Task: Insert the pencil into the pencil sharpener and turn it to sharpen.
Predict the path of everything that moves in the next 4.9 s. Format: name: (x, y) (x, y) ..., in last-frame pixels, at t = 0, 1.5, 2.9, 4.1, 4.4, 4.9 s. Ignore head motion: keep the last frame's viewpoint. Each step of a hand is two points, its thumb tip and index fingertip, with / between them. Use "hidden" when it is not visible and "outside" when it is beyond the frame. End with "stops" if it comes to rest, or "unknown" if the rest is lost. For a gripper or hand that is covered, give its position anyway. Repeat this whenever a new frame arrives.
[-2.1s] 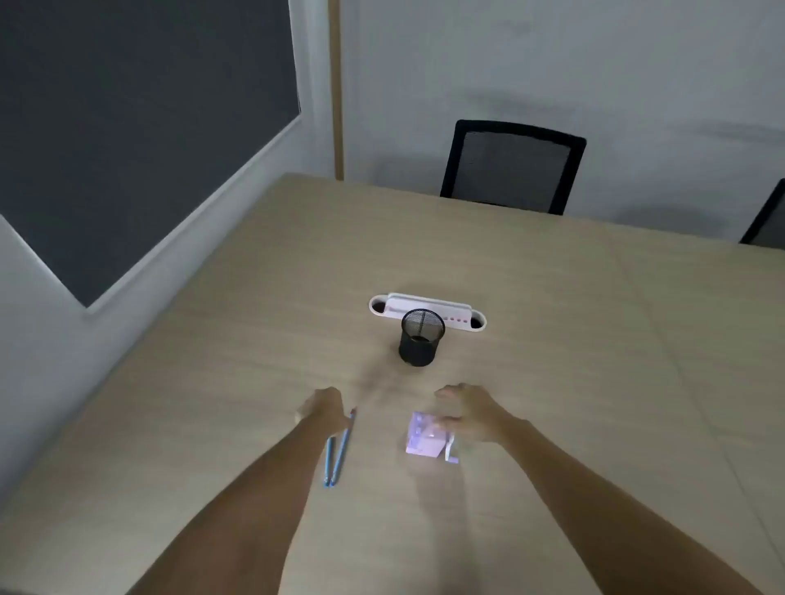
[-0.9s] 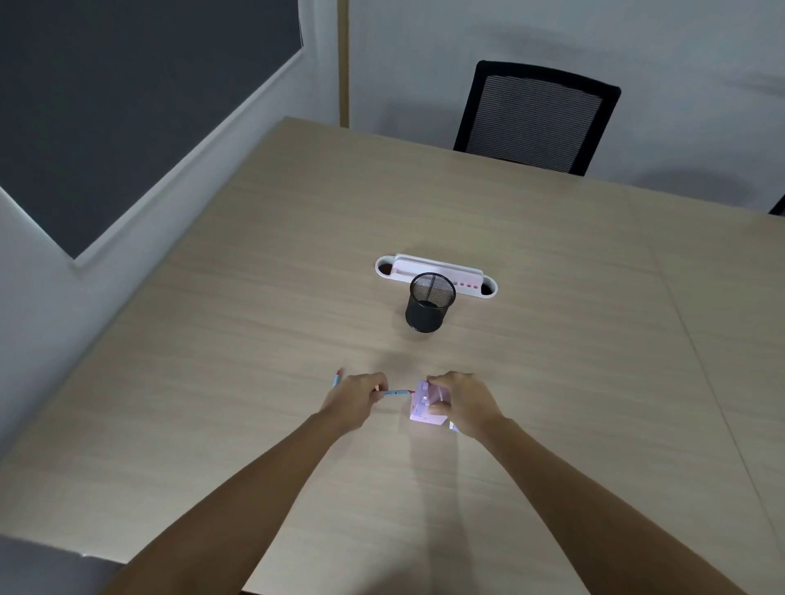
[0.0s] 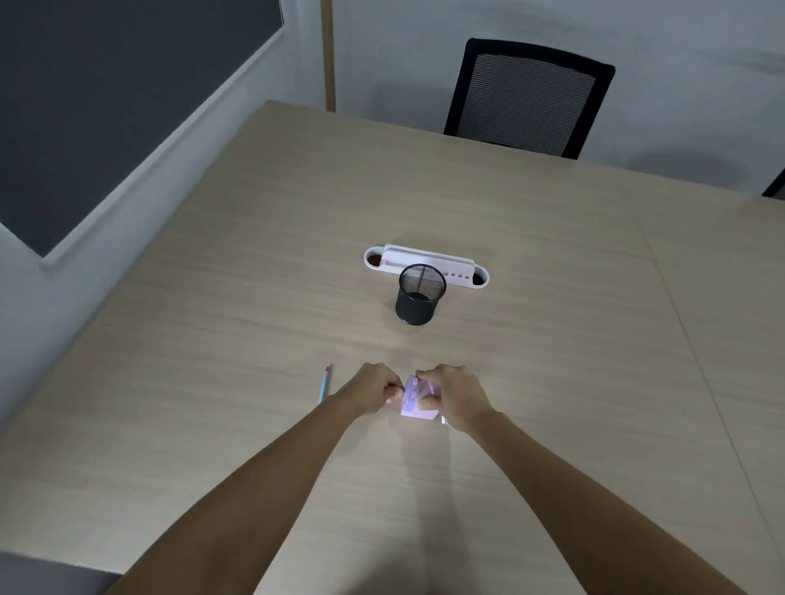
light blue pencil: (378, 391) (382, 416) stops
purple hand-crank pencil sharpener: (421, 397) (431, 425) stops
left hand: (392, 389)/(390, 402) (431, 424)/(428, 400) (426, 428)/(431, 401) (436, 432)/(434, 409) (423, 472)/(432, 429) (426, 465)/(431, 427)
right hand: (428, 402)/(421, 391) (467, 425)/(471, 451) (465, 395)/(465, 427) (467, 403)/(466, 428) (457, 439)/(453, 450) (450, 405)/(451, 414)

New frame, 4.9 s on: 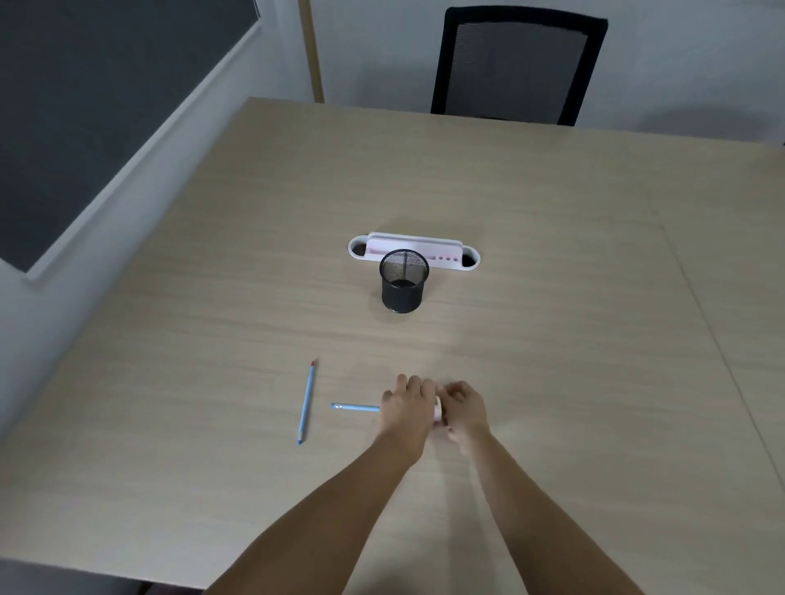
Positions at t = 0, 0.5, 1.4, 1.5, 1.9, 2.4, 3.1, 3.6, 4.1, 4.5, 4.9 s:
left hand: (413, 455)/(417, 416) (414, 431)/(418, 399) (414, 453)/(418, 415) (418, 433)/(419, 402) (412, 425)/(420, 395) (418, 439)/(422, 408) (413, 418)/(421, 388) (414, 416)/(422, 388) (414, 419)/(421, 391) (415, 426)/(420, 396) (416, 416)/(420, 389)
right hand: (439, 392)/(439, 401) (447, 378)/(447, 405) (445, 434)/(442, 458) (449, 424)/(447, 455) (446, 412)/(442, 426) (440, 383)/(442, 395) (440, 392)/(444, 411) (444, 382)/(446, 404) (449, 378)/(448, 400) (450, 416)/(450, 457) (445, 356)/(432, 391)

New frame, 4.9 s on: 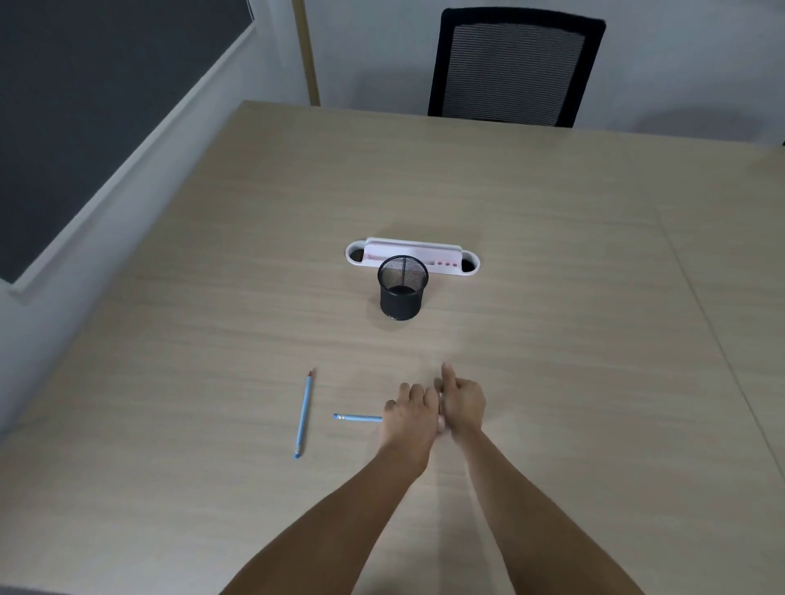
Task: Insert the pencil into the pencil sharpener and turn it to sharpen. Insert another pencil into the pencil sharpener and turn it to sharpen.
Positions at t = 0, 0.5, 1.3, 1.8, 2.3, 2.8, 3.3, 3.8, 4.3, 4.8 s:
light blue pencil: (369, 418) (369, 418) (369, 418) (369, 418) (369, 418) (369, 418) (369, 423) (371, 425) (305, 387) (272, 392)
left hand: (417, 428)/(421, 399) (417, 465)/(422, 429) (417, 423)/(422, 397) (413, 430)/(420, 399) (414, 426)/(424, 397) (418, 440)/(433, 371) (386, 422)/(384, 409) (388, 429)/(372, 434) (302, 398)/(304, 385) (275, 402)/(274, 399)
right hand: (445, 365)/(433, 401) (453, 442)/(454, 473) (456, 398)/(455, 422) (450, 448)/(448, 466) (443, 400)/(446, 412) (445, 455)/(452, 413) (423, 440)/(419, 411) stops

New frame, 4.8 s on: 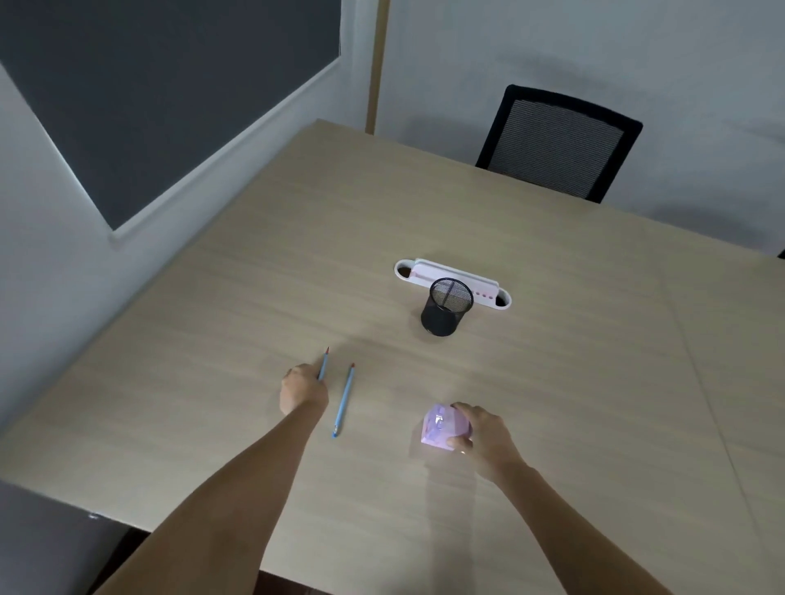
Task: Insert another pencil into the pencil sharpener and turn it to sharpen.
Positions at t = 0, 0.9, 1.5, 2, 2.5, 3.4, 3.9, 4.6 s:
light blue pencil: (343, 400) (395, 430) (402, 412) (404, 414) (411, 413) stops
left hand: (320, 384)/(317, 381) (388, 426)/(393, 426) (406, 405)/(411, 411) (415, 415)/(423, 400) (436, 469)/(443, 433) (441, 436)/(451, 410) (439, 443)/(451, 415) (437, 442)/(452, 413)
right hand: (454, 440)/(451, 411) (452, 438)/(452, 408) (454, 437)/(450, 407) (452, 439)/(454, 403) (468, 459)/(464, 460) (481, 458)/(484, 474) (479, 453)/(475, 460) (489, 453)/(480, 472)

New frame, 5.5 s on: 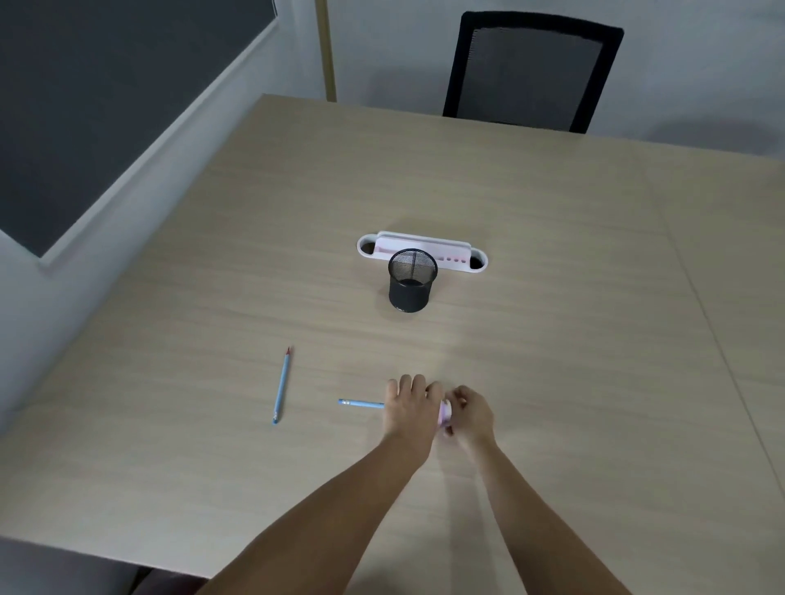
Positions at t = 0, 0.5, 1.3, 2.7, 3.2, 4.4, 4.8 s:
right hand: (456, 401)/(449, 412) (451, 382)/(451, 392) (454, 432)/(453, 453) (462, 422)/(466, 448) (458, 439)/(457, 460) (460, 441)/(454, 464) (453, 398)/(449, 406)

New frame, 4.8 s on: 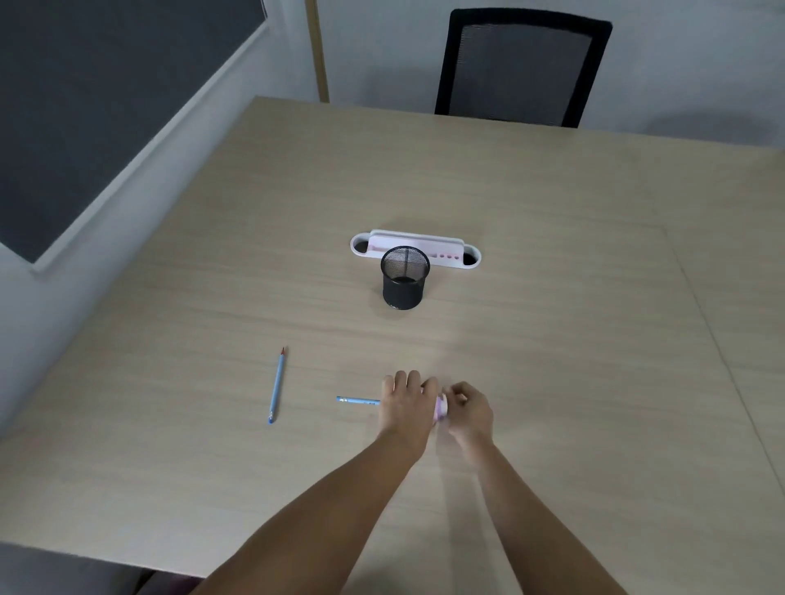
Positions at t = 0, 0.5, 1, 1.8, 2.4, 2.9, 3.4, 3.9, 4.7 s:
left hand: (408, 417)/(420, 387) (414, 419)/(421, 385) (417, 411)/(421, 385) (417, 411)/(422, 384) (417, 411)/(421, 384) (415, 413)/(422, 387) (411, 419)/(422, 388) (423, 428)/(424, 403) (423, 439)/(425, 405)
right hand: (448, 394)/(444, 402) (448, 369)/(448, 388) (459, 392)/(458, 418) (453, 368)/(451, 380) (455, 374)/(456, 397) (453, 406)/(459, 433) (454, 423)/(456, 455) (470, 351)/(456, 371) (457, 383)/(451, 374)

